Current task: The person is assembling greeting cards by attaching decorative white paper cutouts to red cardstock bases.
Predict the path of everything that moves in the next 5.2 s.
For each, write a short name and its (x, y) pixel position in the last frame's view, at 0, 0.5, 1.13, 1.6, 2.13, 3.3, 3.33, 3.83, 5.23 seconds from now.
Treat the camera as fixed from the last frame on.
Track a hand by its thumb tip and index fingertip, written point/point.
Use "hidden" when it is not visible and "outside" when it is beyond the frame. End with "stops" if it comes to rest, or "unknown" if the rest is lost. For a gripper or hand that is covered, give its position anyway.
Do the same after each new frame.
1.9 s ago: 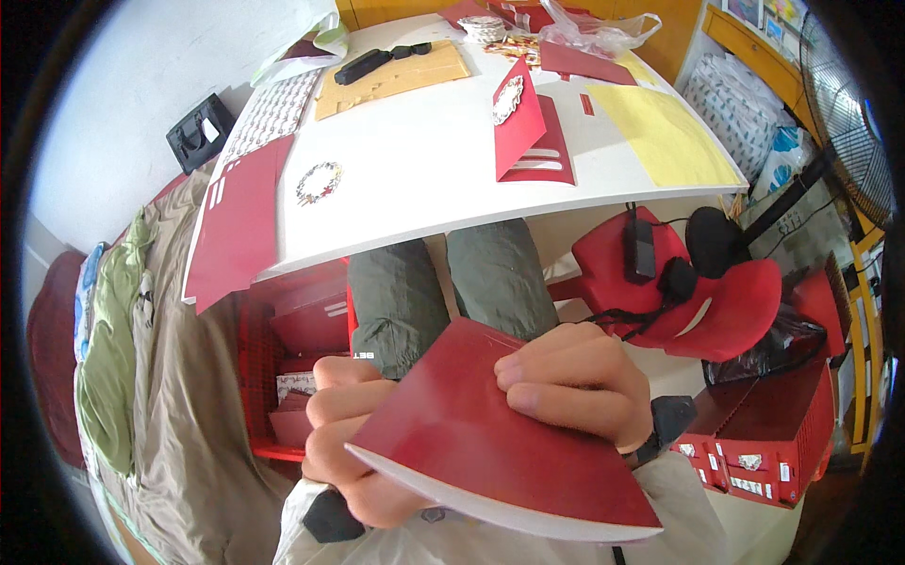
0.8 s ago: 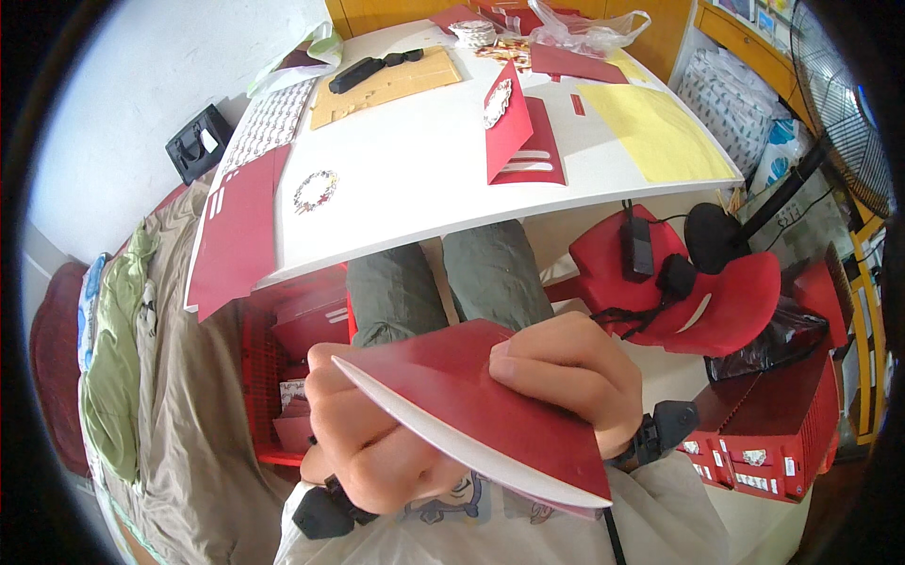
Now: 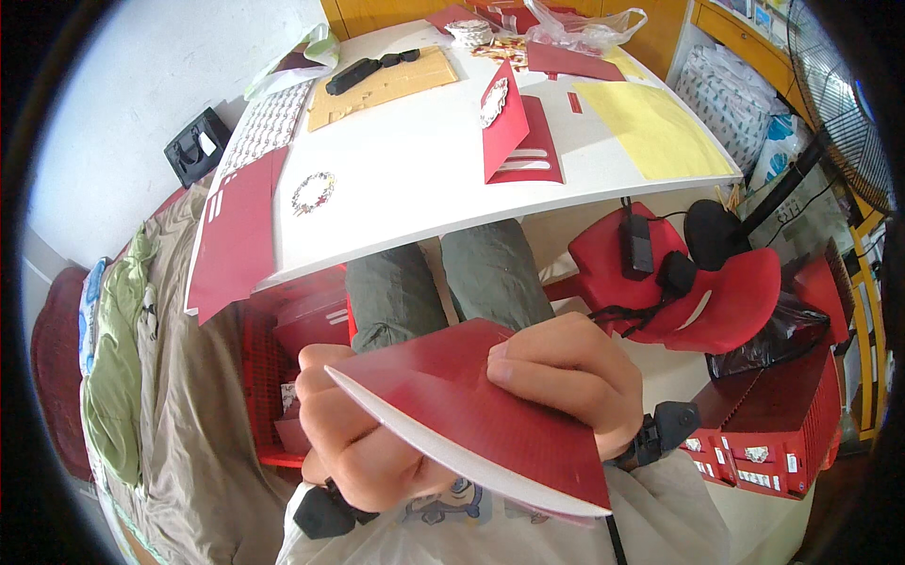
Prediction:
red folded card with wreath decoration: (471, 414) (472, 415) (468, 416) (469, 424) (464, 423) (453, 408) (454, 408) (450, 399) (438, 396)
left hand: (463, 398)/(437, 399) (482, 416)/(426, 420) (480, 416)/(421, 432) (431, 413)/(396, 426) (448, 409)/(410, 435) (499, 416)/(439, 433) (499, 417)/(439, 434) (484, 419)/(433, 427) (486, 439)/(439, 421)
right hand: (494, 427)/(497, 367) (496, 431)/(500, 372) (499, 430)/(497, 376) (512, 431)/(501, 384) (501, 437)/(497, 384) (494, 423)/(492, 362) (494, 424)/(490, 362) (488, 419)/(484, 357) (490, 418)/(482, 361)

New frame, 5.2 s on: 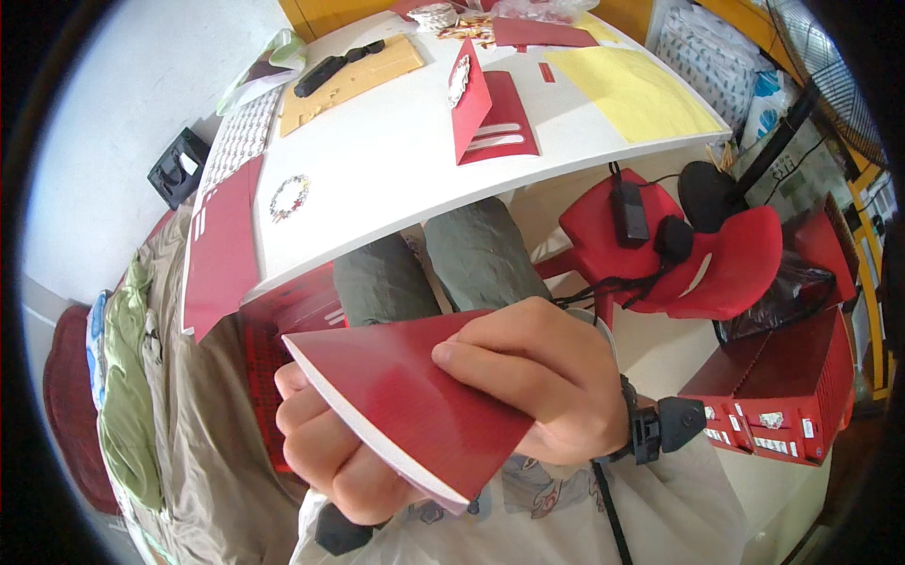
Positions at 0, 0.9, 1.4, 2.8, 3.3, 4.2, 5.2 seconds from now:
red folded card with wreath decoration: (413, 395) (414, 400) (424, 392) (458, 236) (471, 189) (459, 209) (446, 223)
white wreath paper cutout: hidden hidden hidden (425, 244) (410, 270) (398, 284) (401, 296)
left hand: (472, 436)/(410, 423) (484, 457)/(399, 410) (501, 444)/(411, 436) (441, 315)/(431, 263) (448, 379)/(373, 264) (433, 402)/(368, 279) (461, 419)/(351, 241)
right hand: (476, 412)/(450, 356) (483, 418)/(459, 363) (477, 415)/(456, 351) (490, 315)/(446, 224) (511, 368)/(455, 254) (470, 390)/(460, 234) (477, 377)/(443, 245)

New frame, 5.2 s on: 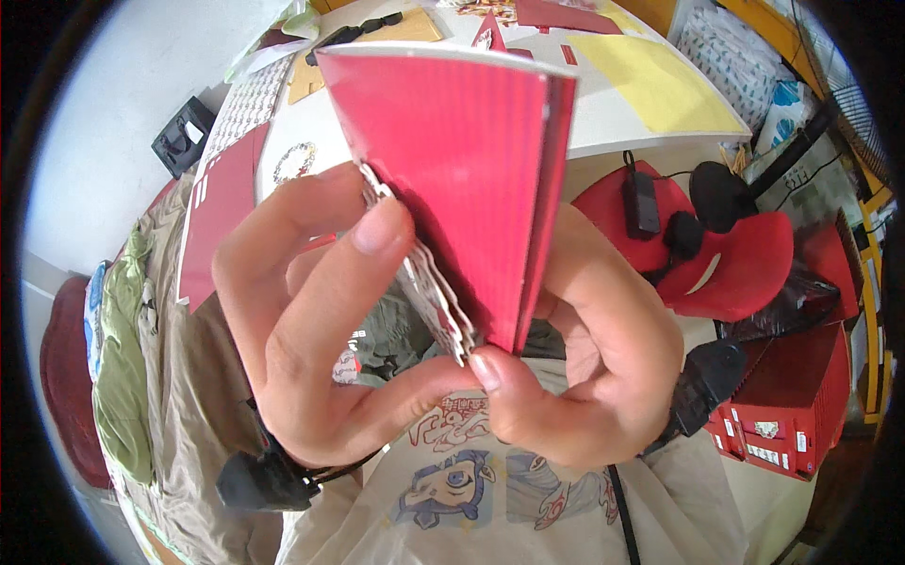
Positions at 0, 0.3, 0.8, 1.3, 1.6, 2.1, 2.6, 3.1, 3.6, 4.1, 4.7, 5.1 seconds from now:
red folded card with wreath decoration: (467, 191) (471, 201) (480, 245) (463, 262) (410, 182) (347, 133) stops
white wreath paper cutout: (413, 268) (397, 278) (319, 276) (353, 287) (201, 323) (220, 297) (383, 249) (390, 128) (298, 163) (275, 184) stops
white wreath paper cutout: (294, 162) (294, 162) (294, 162) (294, 162) (294, 162) (294, 162) (294, 162) (279, 179) (236, 253) (201, 236) (270, 269) (344, 282)
left hand: (469, 408)/(362, 200) (452, 385)/(289, 185) (302, 295)/(271, 235) (403, 318)/(385, 278) (248, 340)/(192, 326) (262, 288)/(210, 257) (458, 290)/(435, 227) (335, 210)/(306, 182) (281, 270)/(275, 252) (321, 275)/(291, 242) (374, 356)/(360, 313) (388, 327)/(366, 323)
right hand: (492, 364)/(466, 212) (504, 365)/(475, 214) (546, 294)/(507, 199) (514, 228)/(482, 177) (431, 143)/(441, 82) (343, 156)/(354, 110) (436, 235)/(431, 236) (448, 98)/(460, 134) (279, 135)/(318, 151) (321, 270)/(304, 155) (381, 353)/(404, 146) (403, 341)/(411, 197)

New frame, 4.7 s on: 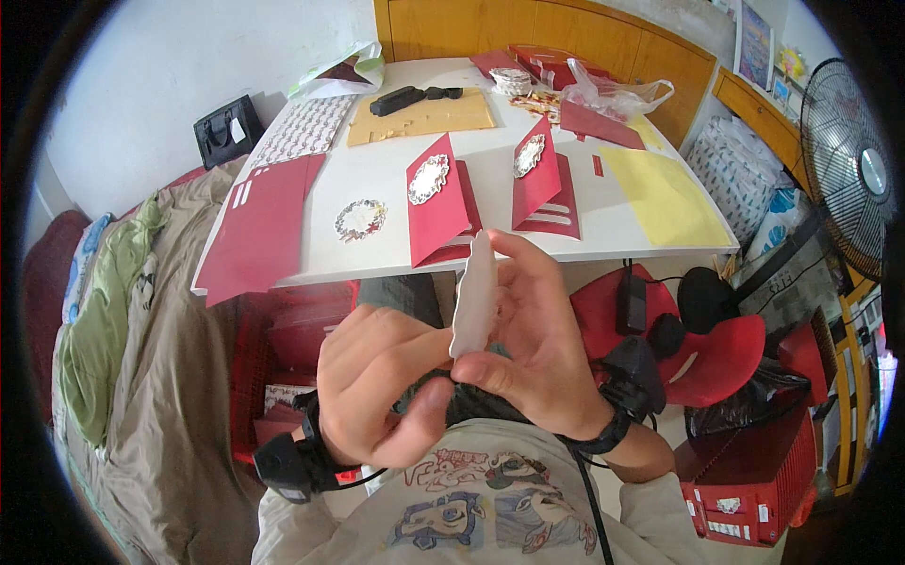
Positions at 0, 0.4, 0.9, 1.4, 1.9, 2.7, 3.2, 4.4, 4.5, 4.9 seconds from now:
red folded card with wreath decoration: (438, 202) (438, 202) (438, 202) (438, 202) (438, 202) (439, 211) (434, 223) (438, 185) stops
white wreath paper cutout: (474, 297) (463, 319) (358, 217) (350, 189) stops
left hand: (437, 382)/(448, 345) (437, 365)/(427, 357) (338, 242)/(340, 234) (371, 222)/(347, 215) (322, 265)/(289, 225) (454, 272)/(459, 234) (432, 285)/(445, 251) (454, 278)/(448, 226) (450, 280)/(446, 224) (452, 288)/(445, 236)
right hand: (453, 379)/(490, 230) (443, 380)/(476, 268) (492, 342)/(509, 268) (514, 334)/(518, 273) (512, 334)/(497, 298) (582, 234)/(587, 214) (520, 259)/(529, 221) (637, 145)/(639, 136) (620, 141)/(623, 132) (593, 144)/(589, 127)

